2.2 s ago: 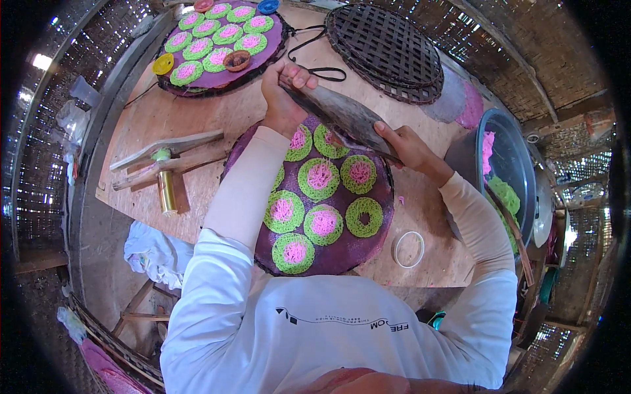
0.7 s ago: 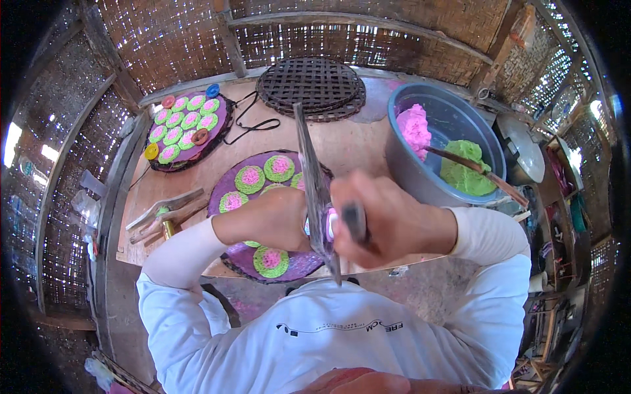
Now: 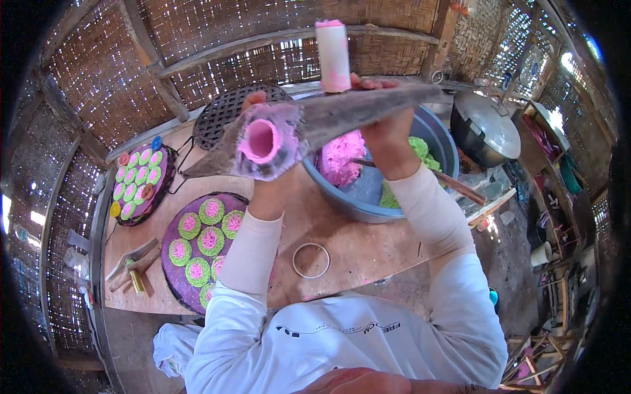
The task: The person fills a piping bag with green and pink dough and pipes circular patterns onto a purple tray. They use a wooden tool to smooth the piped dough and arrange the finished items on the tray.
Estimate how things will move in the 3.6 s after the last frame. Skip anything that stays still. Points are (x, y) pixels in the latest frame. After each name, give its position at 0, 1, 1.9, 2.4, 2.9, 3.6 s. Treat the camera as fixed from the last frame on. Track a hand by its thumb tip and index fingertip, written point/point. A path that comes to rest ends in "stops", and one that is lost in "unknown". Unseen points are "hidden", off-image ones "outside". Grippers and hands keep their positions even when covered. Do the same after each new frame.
wooden dough press barrel half with red nozzle: (258, 146) (252, 166) (228, 159) (225, 165) (213, 148) (169, 209)
wooden press handle with white plunger: (340, 106) (242, 129) (225, 124) (226, 116) (241, 169) (246, 236)
wooden spatula for pink dough: (419, 171) (348, 155) (261, 142) (298, 147) (322, 150) (388, 162)
left hand: (284, 126)/(268, 101) (264, 145)/(248, 146) (217, 150)/(230, 125) (194, 147)/(215, 140) (230, 140)/(214, 132) (186, 200)/(191, 191)
right hand: (387, 77)/(376, 79) (374, 153)/(362, 146) (293, 194)/(275, 154) (332, 181)/(324, 157) (351, 173)/(343, 161) (257, 193)/(200, 236)

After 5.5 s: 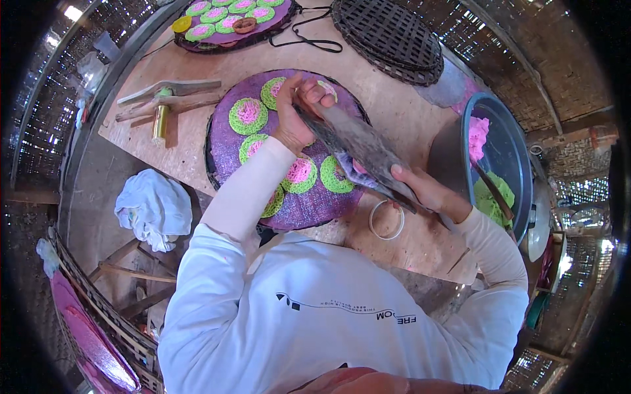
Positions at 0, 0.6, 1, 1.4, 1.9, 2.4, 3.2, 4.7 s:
wooden dough press barrel half with red nozzle: (350, 163) (355, 149) (405, 111) stops
wooden press handle with white plunger: (363, 146) (379, 132) (400, 92) (390, 106) (388, 113) stops
purple-lined tray with nine piped dough rounds: (286, 150) (286, 150) (286, 150) (286, 150) (286, 150) (299, 150) outside (232, 3)
left hand: (295, 75)/(302, 91) (304, 30)/(343, 40) (295, 28)/(304, 36) (196, 144)/(185, 132) (215, 176)/(198, 163) (214, 165)/(214, 161) outside (186, 260)/(178, 256)
right hand: (395, 167)/(385, 190) (408, 169)/(390, 179) (401, 144)/(413, 122) (393, 135)/(421, 126) (377, 151)/(376, 146) (380, 151)/(383, 143) outside (173, 199)/(164, 195)

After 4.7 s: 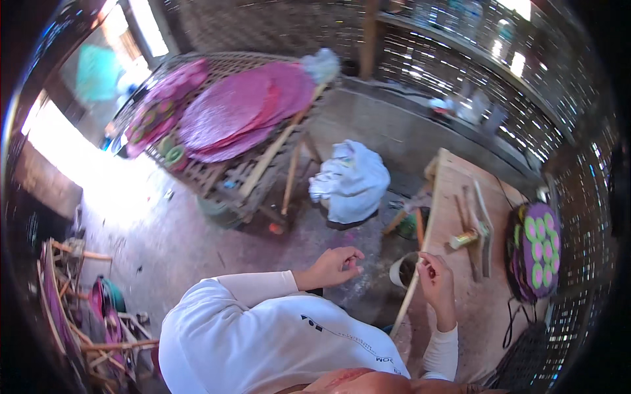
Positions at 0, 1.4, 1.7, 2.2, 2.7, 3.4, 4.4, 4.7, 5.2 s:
teal plastic cup: hidden (237, 163) (382, 196) (521, 195) (536, 204) stops
red plastic cup: hidden (244, 166) (375, 199) (500, 211) (526, 221) (548, 239) (557, 221) stops
green plastic cup: hidden (250, 165) (386, 197) (515, 210) (535, 213) (557, 230) (555, 277) stops
pink plastic cup: hidden (231, 165) (368, 199) (508, 192) (515, 172) (510, 175) (518, 206) (530, 251) (530, 249)
left hand: (359, 268)/(359, 257) (219, 153)/(233, 142) (371, 171)/(393, 184) (511, 175)/(515, 196) (516, 160)/(516, 177) (512, 164)/(510, 179) (515, 192)/(511, 209) (504, 192)/(506, 198) (455, 207)/(457, 202)
right hand: (419, 266)/(421, 255) (251, 160)/(245, 150) (392, 189)/(387, 176) (518, 208)/(518, 198) (537, 220)/(539, 217) (558, 238)/(559, 238) (522, 212)/(521, 212) (535, 265)/(533, 269) (515, 361)/(509, 369)

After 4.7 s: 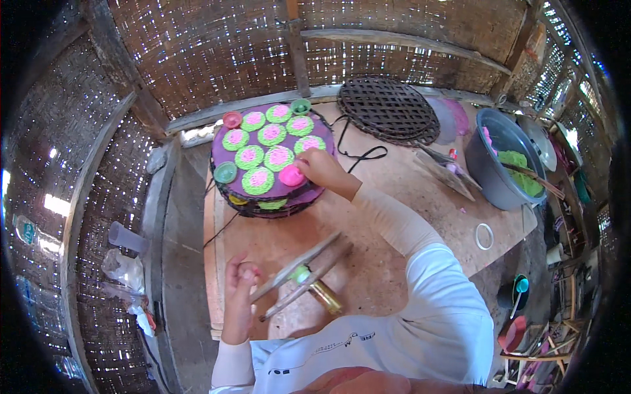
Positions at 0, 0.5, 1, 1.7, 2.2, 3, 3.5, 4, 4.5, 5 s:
dark woven bamboo tray: (388, 108) (383, 109) (389, 105) (412, 259) (410, 231) (421, 241) stops
round purple mesh liner: hidden hidden hidden hidden hidden hidden outside (401, 241) (403, 235) (407, 237)
left hand: (250, 271)/(247, 254) (297, 327)/(285, 322) (346, 339)/(349, 339) (433, 374)/(422, 373) outside unknown
right hand: (302, 156)/(303, 155) (383, 117)/(390, 118) (388, 104)/(394, 105) (442, 258)/(446, 248) (439, 234)/(442, 224) outside (407, 392)/(392, 390) (433, 210)/(427, 202) (445, 206)/(446, 191) (484, 247)/(484, 242)

